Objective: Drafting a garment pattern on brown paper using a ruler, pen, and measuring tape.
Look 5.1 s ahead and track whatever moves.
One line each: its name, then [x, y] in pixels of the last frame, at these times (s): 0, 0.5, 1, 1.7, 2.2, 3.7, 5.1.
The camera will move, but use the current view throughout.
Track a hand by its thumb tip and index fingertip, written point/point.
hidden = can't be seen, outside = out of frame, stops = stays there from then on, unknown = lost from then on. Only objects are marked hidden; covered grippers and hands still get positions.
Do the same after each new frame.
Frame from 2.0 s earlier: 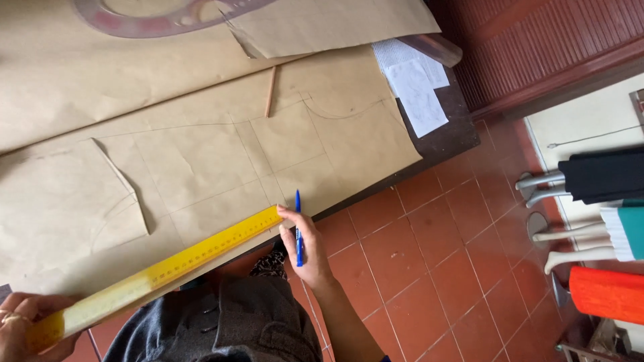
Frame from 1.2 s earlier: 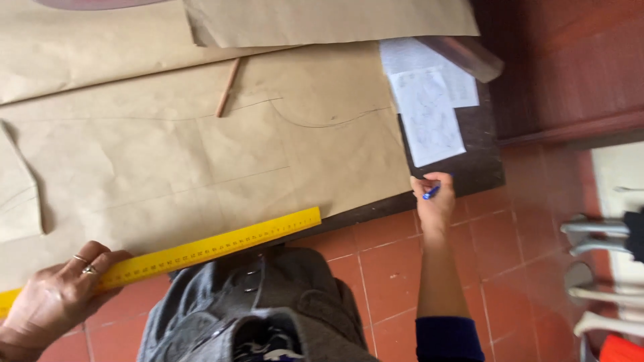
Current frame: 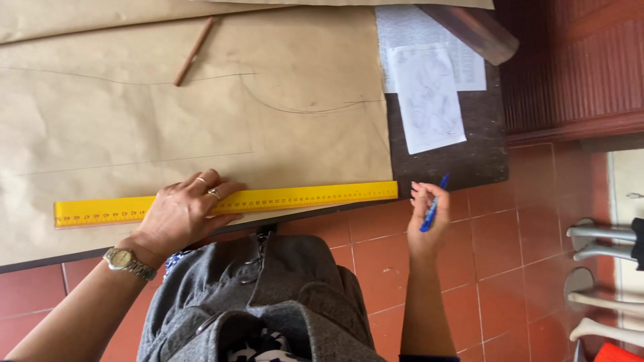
long yellow ruler: [231, 202] [240, 199] [240, 198] [239, 199] [239, 199] [256, 206] [247, 205]
blue ballpoint pen: [434, 204] [428, 206] [431, 202] [431, 203] [430, 204] [421, 206] [425, 205]
left hand: [237, 216]/[238, 187] [62, 207]/[42, 206] [68, 201]/[68, 209] [69, 201]/[69, 211] [69, 201]/[71, 212] [85, 218]/[82, 228] [145, 218]/[150, 215]
right hand: [423, 189]/[423, 186] [413, 197]/[412, 189] [414, 191]/[414, 185] [414, 192]/[414, 189] [413, 193]/[412, 190] [404, 197]/[405, 192] [408, 195]/[408, 192]

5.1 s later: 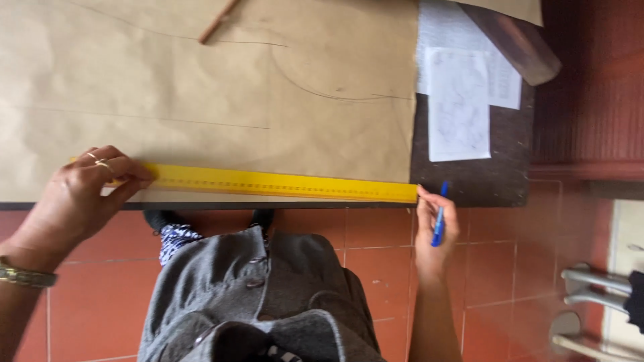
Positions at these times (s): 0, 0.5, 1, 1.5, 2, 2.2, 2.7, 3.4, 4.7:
long yellow ruler: [252, 183] [267, 183] [268, 183] [267, 182] [267, 181] [267, 182] [280, 185] [265, 185] [258, 182]
left hand: [140, 178]/[146, 175] [150, 174]/[163, 175] [153, 174]/[164, 176] [148, 173]/[160, 176] [146, 173]/[160, 176] [147, 173]/[162, 173] [160, 171]/[172, 176] [151, 189]/[158, 179] [147, 189]/[161, 179]
right hand: [423, 202]/[424, 199] [431, 199]/[433, 200] [431, 200]/[434, 200] [430, 198]/[433, 199] [429, 198]/[431, 199] [428, 199]/[430, 199] [420, 201]/[423, 200] [407, 199]/[420, 199] [421, 201]/[426, 199]

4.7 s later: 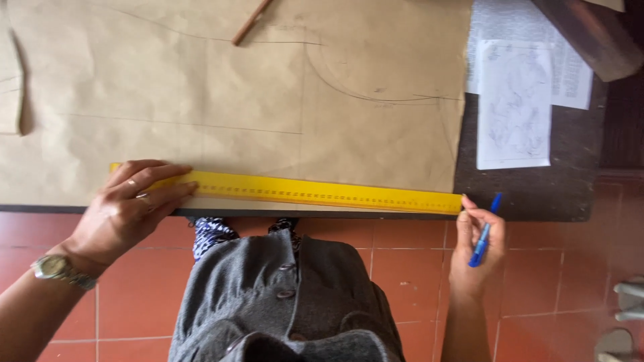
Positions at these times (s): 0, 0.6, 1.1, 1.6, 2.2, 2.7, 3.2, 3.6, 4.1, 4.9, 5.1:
long yellow ruler: [289, 190] [299, 190] [307, 186] [309, 182] [313, 185] [308, 185] [307, 185] [304, 186] [294, 185] stops
blue ballpoint pen: [485, 231] [497, 230] [499, 226] [497, 226] [501, 223] [502, 223] [499, 226] [495, 226] [489, 225] stops
left hand: [180, 195]/[194, 185] [185, 181]/[198, 178] [233, 169]/[291, 170] [276, 180]/[324, 184] [268, 163]/[334, 169] [244, 180]/[287, 161] [250, 189]/[259, 168] stops
right hand: [466, 215]/[472, 213] [477, 213]/[480, 213] [480, 210]/[482, 211] [479, 210]/[480, 210] [482, 206]/[482, 208] [485, 206]/[482, 207] [480, 211]/[481, 210] [472, 209]/[478, 209] [457, 207]/[474, 207] stops

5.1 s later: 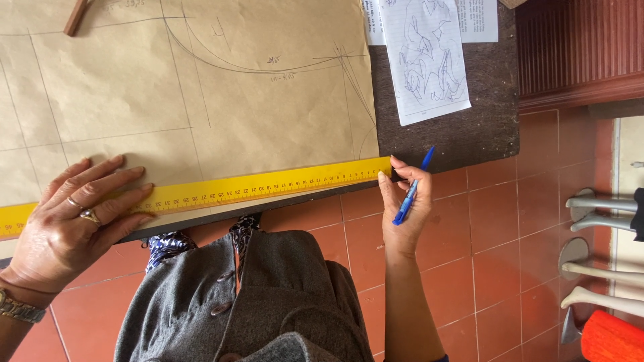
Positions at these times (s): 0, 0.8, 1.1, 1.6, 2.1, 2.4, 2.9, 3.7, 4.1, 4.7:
long yellow ruler: [193, 196] [186, 196] [202, 195] [204, 195] [215, 197] [205, 200] [203, 197] [220, 195] stops
blue ballpoint pen: [414, 187] [412, 188] [411, 188] [410, 188] [410, 189] [410, 191] [412, 192] [153, 274] [150, 263] [157, 247]
left hand: [145, 210]/[144, 186] [147, 217]/[146, 189] [58, 233]/[44, 206] [25, 238]/[22, 218] [64, 219]/[55, 216] [131, 192]/[172, 185] [170, 179]/[219, 192] [190, 173]/[254, 188] [191, 158]/[249, 188] [199, 167]/[257, 190]
right hand: [383, 176]/[397, 173] [382, 177]/[397, 175] [381, 175]/[398, 172] [380, 176]/[396, 175] [382, 177]/[397, 175] [380, 179]/[396, 177] [380, 178]/[396, 177] [119, 279]/[99, 261] [114, 265]/[101, 249] [126, 253]/[120, 237]

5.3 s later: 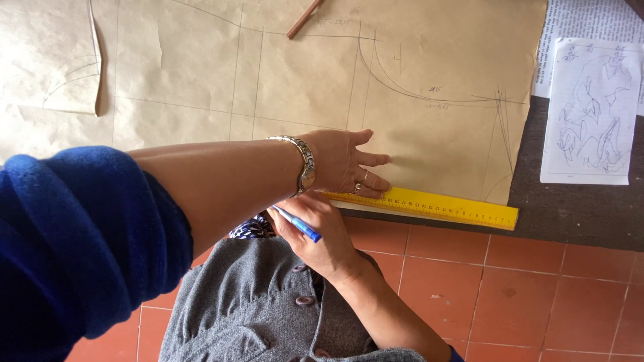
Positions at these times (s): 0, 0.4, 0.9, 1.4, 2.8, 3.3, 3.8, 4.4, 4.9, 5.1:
long yellow ruler: [344, 193] [332, 190] [321, 187] [328, 191] [319, 187] [311, 214] [228, 314] [437, 353] outside outside
blue ballpoint pen: [295, 221] [346, 232] [448, 262] [519, 277] [392, 283] [561, 277] [413, 249] outside [568, 196] [560, 191]
left hand: [330, 163]/[375, 196] [329, 171]/[370, 193] [322, 183]/[376, 203] [327, 172]/[384, 204] [306, 181]/[351, 178] [319, 225]/[310, 215] [365, 278]/[352, 264] [437, 263]/[423, 258] [490, 259]/[463, 238] [488, 259]/[460, 235]
right hand: [274, 212]/[272, 202] [326, 223]/[317, 206] [432, 249]/[426, 233] [501, 259]/[499, 246] [363, 273]/[360, 257] [543, 267]/[541, 239] [396, 235]/[394, 235] [628, 156]/[598, 142] [535, 204]/[529, 196] [525, 204]/[521, 198]

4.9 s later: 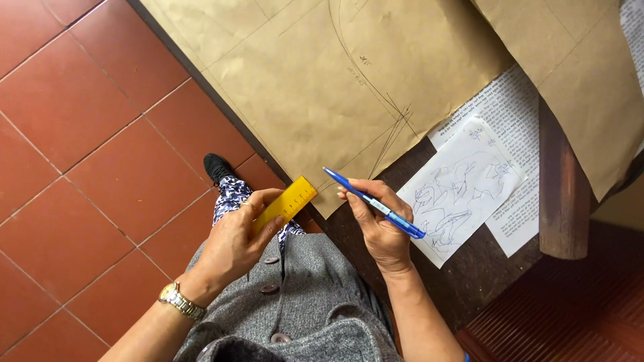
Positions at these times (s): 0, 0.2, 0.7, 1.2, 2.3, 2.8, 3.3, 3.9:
long yellow ruler: [176, 292] [184, 294] [164, 318] [168, 311] [168, 305] stops
right hand: [348, 193]/[349, 182] [344, 192]/[346, 186] [342, 196]/[338, 192] [345, 194]/[342, 192] [343, 194]/[341, 194] stops

